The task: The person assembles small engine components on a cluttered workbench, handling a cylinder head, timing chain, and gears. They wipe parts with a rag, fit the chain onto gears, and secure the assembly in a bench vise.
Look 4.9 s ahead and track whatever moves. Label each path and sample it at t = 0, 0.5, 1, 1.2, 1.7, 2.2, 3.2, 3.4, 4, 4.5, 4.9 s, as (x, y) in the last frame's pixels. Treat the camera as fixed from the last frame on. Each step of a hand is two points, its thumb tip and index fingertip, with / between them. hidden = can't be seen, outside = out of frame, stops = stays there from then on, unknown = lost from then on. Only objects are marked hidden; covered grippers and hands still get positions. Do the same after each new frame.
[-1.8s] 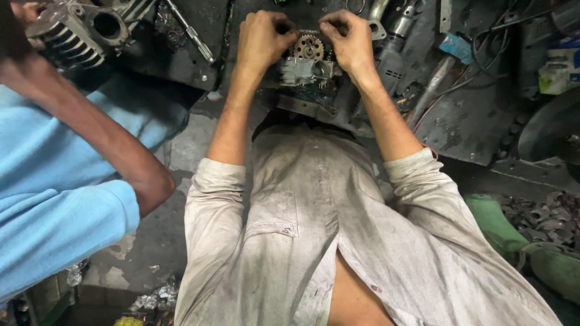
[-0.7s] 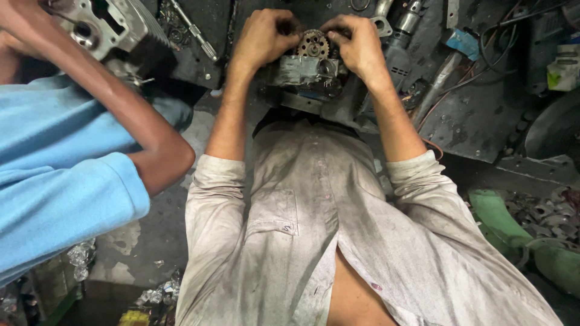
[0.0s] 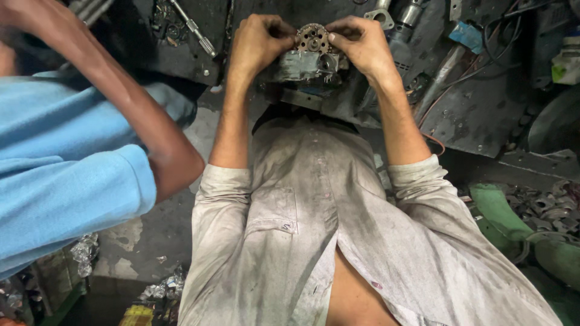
cylinder head with cam sprocket: (309, 62) (311, 62) (308, 62) (310, 63) (310, 64) (320, 64) (325, 63) (326, 69) (329, 73) (323, 67) (323, 67)
timing chain: (313, 25) (313, 25) (312, 25) (313, 26) (312, 26) (326, 94) (324, 109) (324, 119) (330, 124) (325, 121) (315, 131)
left hand: (294, 40)/(290, 29) (296, 40)/(290, 30) (293, 41)/(291, 30) (294, 42)/(290, 32) (290, 47)/(288, 35) (305, 92)/(313, 26) (303, 89)/(316, 17) (306, 96)/(318, 27) (317, 101)/(321, 35) (319, 121)/(315, 114) (310, 120)/(313, 116)
right hand: (329, 38)/(328, 29) (332, 38)/(331, 32) (338, 45)/(330, 34) (341, 46)/(331, 36) (341, 63)/(348, 38) (315, 103)/(329, 92) (321, 122)/(319, 125) (317, 134)/(325, 122) (327, 147)/(331, 133) (323, 143)/(326, 133) (334, 134)/(336, 128)

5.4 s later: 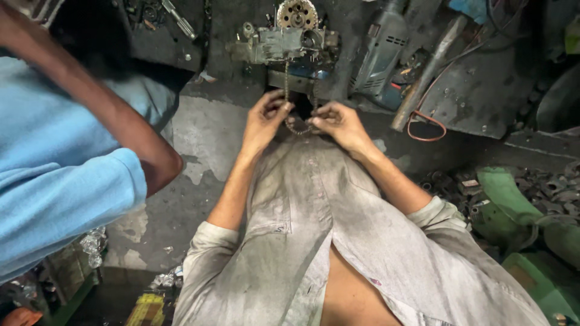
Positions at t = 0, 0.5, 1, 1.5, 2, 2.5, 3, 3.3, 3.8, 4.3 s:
cylinder head with cam sprocket: (290, 40) (290, 40) (290, 40) (302, 44) (291, 62) (299, 61) (295, 69) (294, 60) (281, 105) (255, 188)
timing chain: (290, 104) (298, 94) (304, 77) (308, 82) (304, 106) (303, 104) (302, 110) (305, 97) (289, 56) (250, 130)
left hand: (287, 105)/(288, 95) (298, 112)/(302, 110) (297, 115)/(291, 113) (292, 11)/(263, 11) (288, 52)/(279, 34) (288, 99)/(271, 22) (276, 106)/(268, 38) (285, 99)/(260, 38) (297, 140)/(231, 107) (287, 191)/(222, 198)
right hand: (316, 120)/(317, 114) (315, 90)/(306, 85) (309, 81)/(301, 90) (308, 88)/(300, 95) (294, 111)/(297, 102) (301, 111)/(297, 113) (296, 114)/(294, 120) (303, 101)/(301, 104) (310, 100)/(308, 73) (293, 161)/(279, 147)

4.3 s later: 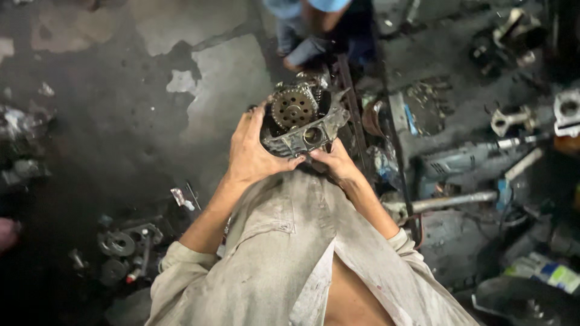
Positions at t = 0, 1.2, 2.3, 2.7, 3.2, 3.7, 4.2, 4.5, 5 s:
cylinder head with cam sprocket: (304, 120) outside outside outside outside outside outside outside outside
timing chain: (313, 101) outside outside outside outside outside outside outside outside
left hand: (300, 155)/(269, 96) (80, 2)/outside outside outside outside outside outside outside outside
right hand: (310, 152)/(308, 136) (155, 29)/(164, 23) outside outside outside outside outside outside outside

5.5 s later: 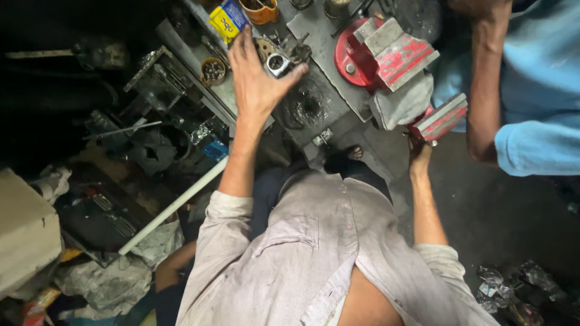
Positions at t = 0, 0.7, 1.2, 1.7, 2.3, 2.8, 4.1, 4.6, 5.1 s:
cylinder head with cam sprocket: (279, 58) hidden hidden (272, 44) (277, 42) (270, 46) (272, 53) (275, 50) (270, 45)
grey rag: (401, 100) (401, 100) (401, 100) (386, 84) (423, 63) (482, 28) hidden hidden hidden
red bench vise: (403, 72) (396, 91) (448, 122) (406, 76) (406, 76) (406, 76) (401, 73) (402, 70) (385, 63)
right hand: (432, 127)/(422, 113) (384, 147)/(372, 158) (457, 174)/(458, 175) (375, 101)/(407, 73) unknown

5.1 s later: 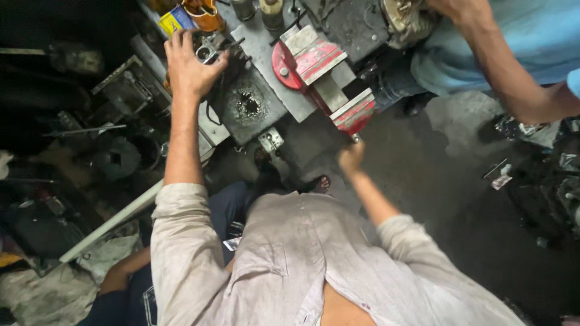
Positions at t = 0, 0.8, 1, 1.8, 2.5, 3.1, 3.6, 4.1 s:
right hand: (343, 134)/(341, 120) (369, 142)/(364, 123) (378, 117)/(372, 103) (308, 178)/(307, 181) (316, 172)/(311, 155) (314, 181)/(310, 176) (315, 178)/(313, 177) (316, 176)/(309, 172)

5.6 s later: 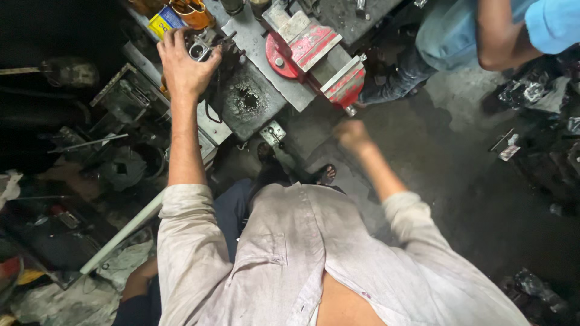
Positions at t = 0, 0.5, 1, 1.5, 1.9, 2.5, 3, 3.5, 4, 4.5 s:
right hand: (334, 130)/(327, 127) (317, 146)/(313, 143) (318, 134)/(324, 137) (335, 131)/(330, 130) (400, 69)/(397, 66) (389, 70)/(388, 58) (344, 127)/(337, 124) (364, 113)/(361, 111) (394, 86)/(386, 85) (339, 113)/(334, 110)

